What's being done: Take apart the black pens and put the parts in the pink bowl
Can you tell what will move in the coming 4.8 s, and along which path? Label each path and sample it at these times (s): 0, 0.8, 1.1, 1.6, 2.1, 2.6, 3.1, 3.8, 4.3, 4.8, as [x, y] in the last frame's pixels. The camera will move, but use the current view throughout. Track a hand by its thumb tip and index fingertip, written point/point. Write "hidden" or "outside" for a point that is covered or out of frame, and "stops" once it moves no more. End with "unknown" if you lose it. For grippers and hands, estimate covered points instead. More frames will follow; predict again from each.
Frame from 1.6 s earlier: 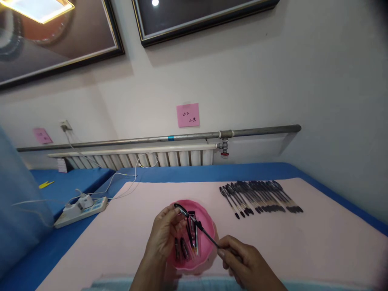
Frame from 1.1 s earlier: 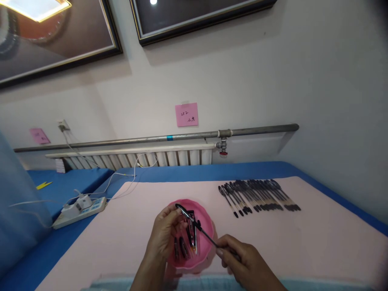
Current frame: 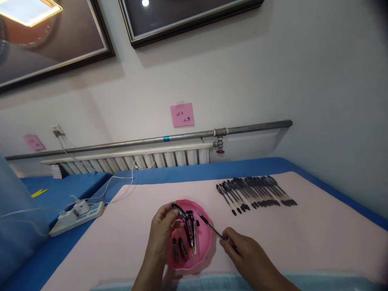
black pen with clear barrel: [215, 230] [240, 222] [240, 222] [240, 222] [240, 222] [239, 220] [215, 227] [207, 236] [208, 236] [221, 214]
clear and black pen cap: [178, 209] [207, 227] [198, 221] [188, 215] [192, 218] [189, 216] [180, 213] [183, 213] [191, 218] [210, 198]
small black pen sleeve: hidden [214, 238] [214, 238] [222, 230] [209, 230] [197, 223] stops
left hand: [180, 208]/[178, 205] [209, 226]/[205, 220] [201, 219]/[197, 216] [189, 213]/[184, 211] [190, 215]/[188, 213] [185, 216]/[186, 212] [181, 212]/[178, 211] [183, 210]/[180, 210] [190, 214]/[188, 214] [186, 211]/[182, 205]
right hand: [221, 239]/[225, 247] [215, 243]/[212, 246] [218, 242]/[220, 252] [225, 235]/[229, 243] [210, 234]/[208, 237] [251, 230]/[249, 234] [229, 235]/[229, 243] [228, 249]/[226, 256] [222, 248]/[222, 256] [231, 225]/[229, 233]

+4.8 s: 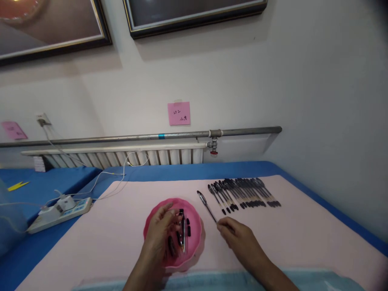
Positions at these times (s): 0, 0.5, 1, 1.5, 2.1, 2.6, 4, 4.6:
black pen with clear barrel: [212, 213] [213, 204] [214, 200] stops
clear and black pen cap: [201, 197] [206, 193] stops
black ink refill: hidden [175, 229] [175, 229] [175, 229] [175, 229] [175, 229] [149, 201] [152, 201]
left hand: [177, 210]/[173, 203] [165, 205]/[161, 201] [165, 218]/[165, 218] [173, 225]/[175, 225] [170, 226]/[171, 226] [172, 218]/[173, 225] [151, 196]/[150, 203] [153, 197]/[152, 203]
right hand: [220, 224]/[217, 231] [222, 211]/[218, 216] [213, 225]/[212, 233] [216, 244]/[216, 252] [192, 204]/[192, 213] [190, 210]/[190, 216] [182, 227]/[180, 234] [184, 229]/[182, 235]

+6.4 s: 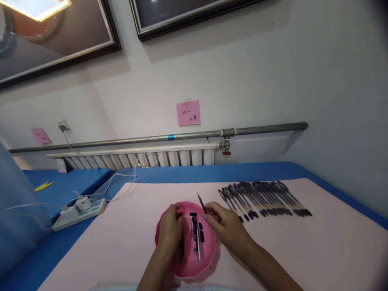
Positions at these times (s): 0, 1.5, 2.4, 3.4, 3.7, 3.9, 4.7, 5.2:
clear pen barrel: [207, 214] [196, 228] [209, 216] [216, 209] [216, 209] [207, 214] [194, 228] [195, 227]
small silver pen tip: hidden hidden hidden hidden hidden [183, 218] [179, 211] [181, 211]
right hand: [204, 215]/[202, 216] [196, 230]/[197, 233] [205, 214]/[203, 207] [212, 205]/[212, 202] [212, 205]/[211, 202] [205, 214]/[204, 212] [195, 233]/[194, 234] [194, 228]/[192, 228]

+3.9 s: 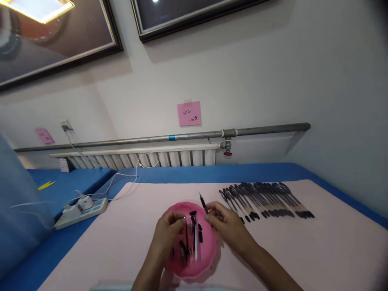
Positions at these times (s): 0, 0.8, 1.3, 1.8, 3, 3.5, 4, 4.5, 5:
clear pen barrel: [208, 214] [195, 229] [196, 227] [198, 226] [197, 222] [211, 207] stops
small silver pen tip: [184, 218] [180, 211] [182, 211] [183, 211] [182, 210] [201, 187] [211, 182] [212, 182] [227, 185]
left hand: [187, 220]/[186, 220] [184, 212]/[181, 210] [184, 210]/[181, 211] [185, 209]/[184, 212] [186, 207]/[185, 211] [197, 220]/[201, 218] [196, 226]/[201, 227] [201, 228]/[204, 231] [204, 226]/[197, 224]
right hand: [206, 215]/[204, 213] [196, 234]/[195, 234] [195, 229]/[193, 228] [196, 226]/[197, 231] [197, 224]/[198, 227] [209, 207]/[208, 211] [213, 202]/[212, 209] stops

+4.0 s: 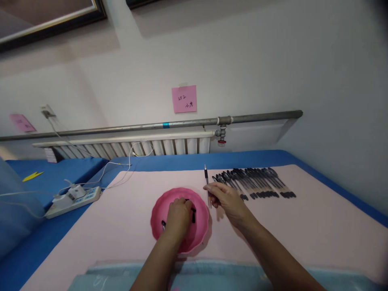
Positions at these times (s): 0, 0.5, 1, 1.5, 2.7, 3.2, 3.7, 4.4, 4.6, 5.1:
small silver pen tip: [205, 167] [206, 167] [220, 168] [220, 170] [217, 171] [215, 170] [220, 177] [228, 169] [224, 170] [220, 172]
left hand: [189, 208]/[195, 210] [195, 210]/[197, 213] [197, 207]/[190, 206] [196, 208]/[193, 206] [196, 206]/[192, 205] [194, 205]/[191, 205] [186, 207]/[183, 204] [180, 202]/[182, 204] [182, 210]/[181, 212] [181, 201]/[176, 203]
right hand: [206, 185]/[205, 192] [207, 185]/[207, 191] [206, 183]/[207, 191] [205, 185]/[205, 191] [198, 192]/[198, 196] [198, 195]/[194, 192] [196, 195]/[195, 192] [205, 186]/[205, 187] [203, 187]/[204, 189] [202, 189]/[202, 193]

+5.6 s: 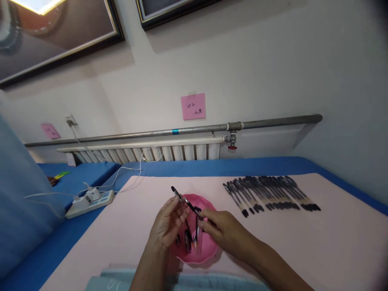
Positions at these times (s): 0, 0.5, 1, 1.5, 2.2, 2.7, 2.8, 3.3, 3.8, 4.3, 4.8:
clear pen barrel: [200, 217] [198, 221] [199, 216] [229, 201] stops
clear and black pen cap: [177, 193] [176, 193] [183, 195] [220, 190] [224, 190] stops
clear pen barrel: hidden hidden hidden hidden hidden hidden hidden hidden [202, 200] [206, 198] [193, 219]
black ink refill: hidden hidden hidden hidden [188, 228] [188, 228] [188, 228] [188, 228] [188, 222] [189, 217] [165, 197]
left hand: [181, 197]/[180, 198] [180, 197]/[179, 196] [189, 200]/[188, 201] [196, 205]/[194, 202] [183, 201]/[180, 200] [175, 214]/[178, 213] [178, 219]/[182, 219] [186, 218]/[184, 224] [194, 211]/[194, 217] [190, 217]/[186, 220] [166, 193]/[163, 197]
right hand: [201, 221]/[206, 230] [200, 224]/[202, 233] [200, 222]/[202, 228] [229, 203]/[229, 207] [232, 198]/[233, 202] [221, 212]/[222, 219] [221, 211]/[221, 219] [221, 210]/[221, 217] [205, 211]/[199, 205] [208, 208]/[204, 203] [199, 225]/[193, 228]

